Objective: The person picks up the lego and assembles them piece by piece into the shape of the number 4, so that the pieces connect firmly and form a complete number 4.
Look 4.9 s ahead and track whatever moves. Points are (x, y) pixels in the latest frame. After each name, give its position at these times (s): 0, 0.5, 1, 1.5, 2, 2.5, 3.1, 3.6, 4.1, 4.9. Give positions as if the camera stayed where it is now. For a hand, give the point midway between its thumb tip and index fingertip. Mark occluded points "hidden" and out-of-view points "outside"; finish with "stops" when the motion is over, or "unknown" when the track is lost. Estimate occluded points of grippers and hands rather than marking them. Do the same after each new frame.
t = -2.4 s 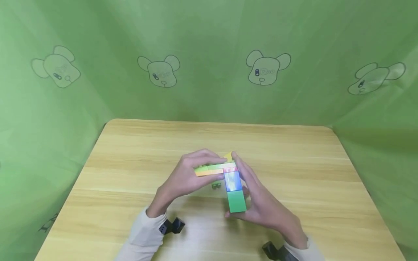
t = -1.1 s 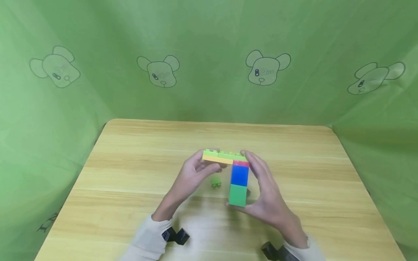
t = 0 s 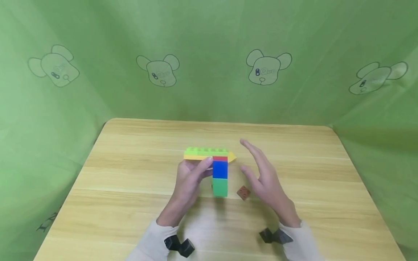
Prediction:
multicolored lego assembly: (220, 167) (214, 165) (212, 166) (213, 166) (214, 167) (219, 169) (221, 172) (222, 174) (223, 176) (229, 165)
tall yellow lego brick: (231, 157) (231, 157) (226, 160) (229, 161) (230, 148) (233, 141) (225, 145) (224, 147) (226, 150) (236, 141)
left hand: (222, 156) (215, 155) (213, 155) (214, 154) (216, 155) (223, 157) (225, 159) (226, 161) (227, 162) (221, 151)
right hand: (251, 152) (238, 153) (236, 157) (238, 160) (241, 142) (245, 134) (235, 146) (233, 155) (234, 155) (243, 146)

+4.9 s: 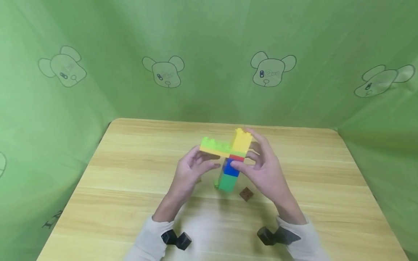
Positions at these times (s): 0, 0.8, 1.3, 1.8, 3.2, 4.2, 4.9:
multicolored lego assembly: (232, 166) (237, 168) (237, 169) (237, 170) (235, 176) stops
tall yellow lego brick: (241, 141) (247, 143) (245, 144) (245, 144) (238, 150) (237, 152) (240, 149)
tall yellow lego brick: hidden (194, 175) (194, 174) (196, 168) (206, 148) (206, 152) (209, 147)
left hand: (224, 152) (209, 172) (207, 174) (208, 164) (219, 151) (223, 157) (228, 156)
right hand: (247, 147) (253, 148) (252, 149) (252, 150) (247, 154) stops

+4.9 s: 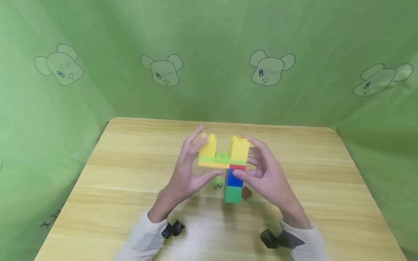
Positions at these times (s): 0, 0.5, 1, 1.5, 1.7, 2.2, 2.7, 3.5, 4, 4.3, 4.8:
multicolored lego assembly: (234, 176) (233, 172) (225, 168) (222, 167) (222, 168) (223, 170) (227, 174) (226, 181) (223, 179) (219, 179) (218, 177)
tall yellow lego brick: (239, 149) (237, 146) (227, 141) (224, 141) (224, 141) (226, 143) (230, 147) (235, 157) (233, 157) (229, 156) (227, 154)
tall yellow lego brick: (208, 146) (206, 143) (195, 141) (192, 139) (192, 140) (194, 141) (199, 143) (206, 147) (204, 147) (200, 147) (198, 145)
brown lego brick: (246, 194) (246, 194) (246, 194) (244, 192) (243, 188) (242, 164) (250, 141) (239, 142) (235, 141) (231, 139) (226, 135)
left hand: (228, 155) (225, 151) (215, 147) (213, 146) (213, 146) (214, 148) (219, 151) (222, 156) (220, 155) (216, 155) (214, 152)
right hand: (248, 154) (252, 151) (252, 188) (252, 192) (250, 186) (250, 163) (262, 140) (248, 149) (243, 151) (239, 151) (238, 147)

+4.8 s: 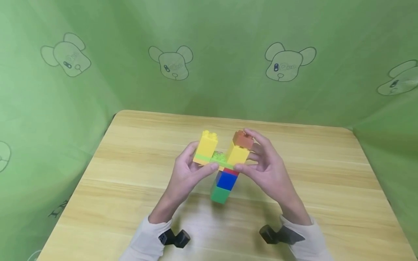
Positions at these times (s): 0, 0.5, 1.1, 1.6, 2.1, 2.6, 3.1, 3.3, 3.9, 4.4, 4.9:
multicolored lego assembly: (227, 179) (224, 178) (224, 180) (224, 180) (224, 184) (225, 184) (232, 185) (234, 186) (235, 185) (232, 184) (230, 185)
tall yellow lego brick: (238, 155) (233, 154) (234, 155) (235, 156) (236, 160) (237, 160) (244, 161) (247, 163) (247, 160) (244, 162) (242, 161)
tall yellow lego brick: (207, 144) (203, 144) (204, 146) (204, 146) (207, 148) (206, 146) (212, 148) (215, 149) (216, 147) (213, 148) (211, 148)
brown lego brick: (243, 140) (238, 139) (240, 140) (240, 141) (244, 148) (244, 145) (249, 146) (254, 147) (253, 145) (250, 146) (247, 146)
left hand: (224, 153) (220, 152) (221, 154) (221, 154) (223, 156) (223, 155) (230, 156) (232, 158) (233, 156) (230, 157) (228, 157)
right hand: (250, 149) (245, 147) (244, 149) (246, 149) (250, 152) (247, 157) (251, 156) (254, 158) (256, 154) (253, 158) (256, 160)

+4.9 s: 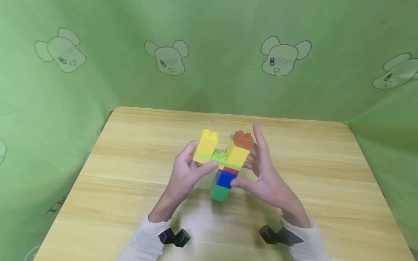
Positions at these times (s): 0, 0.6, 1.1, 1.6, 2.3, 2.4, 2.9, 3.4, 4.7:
multicolored lego assembly: (227, 178) (224, 179) (221, 179) (223, 180) (231, 175) (232, 175) (233, 176) (235, 178) (235, 181)
tall yellow lego brick: (238, 155) (235, 157) (233, 157) (234, 158) (247, 154) (247, 154) (248, 154) (250, 156) (246, 159)
tall yellow lego brick: (208, 143) (205, 145) (203, 145) (204, 146) (216, 139) (217, 139) (218, 139) (219, 141) (214, 146)
brown lego brick: (243, 140) (241, 142) (238, 142) (239, 143) (253, 139) (254, 139) (255, 140) (256, 142) (250, 143)
small lime green lego brick: hidden hidden hidden hidden hidden hidden (218, 176) (220, 179) (202, 137)
left hand: (224, 152) (222, 153) (219, 153) (220, 153) (228, 162) (230, 166) (228, 173) (232, 178) (212, 131)
right hand: (252, 153) (248, 152) (244, 153) (245, 150) (257, 148) stops

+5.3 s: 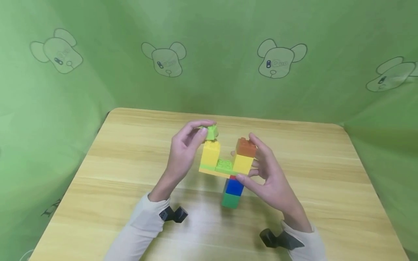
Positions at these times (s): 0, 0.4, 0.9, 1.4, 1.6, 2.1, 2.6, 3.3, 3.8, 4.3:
multicolored lego assembly: (234, 186) (236, 187) (239, 190) (241, 190) (241, 190) (240, 191) (239, 189) (236, 181) (234, 180) (232, 176)
tall yellow lego brick: (243, 164) (243, 165) (245, 166) (246, 164) (246, 164) (245, 164) (244, 163) (239, 157) (236, 158) (233, 156)
brown lego brick: (246, 148) (245, 149) (247, 149) (247, 147) (247, 147) (245, 147) (244, 145) (240, 142) (236, 145) (233, 146)
small lime green lego brick: (211, 133) (213, 140) (213, 143) (213, 143) (213, 144) (212, 146) (211, 144) (211, 140) (210, 143) (211, 145)
left hand: (220, 129) (225, 137) (229, 156) (229, 160) (228, 159) (227, 159) (227, 157) (224, 152) stops
right hand: (254, 156) (254, 157) (257, 158) (259, 156) (258, 156) (255, 158) (254, 156) (250, 151) (246, 152) (243, 151)

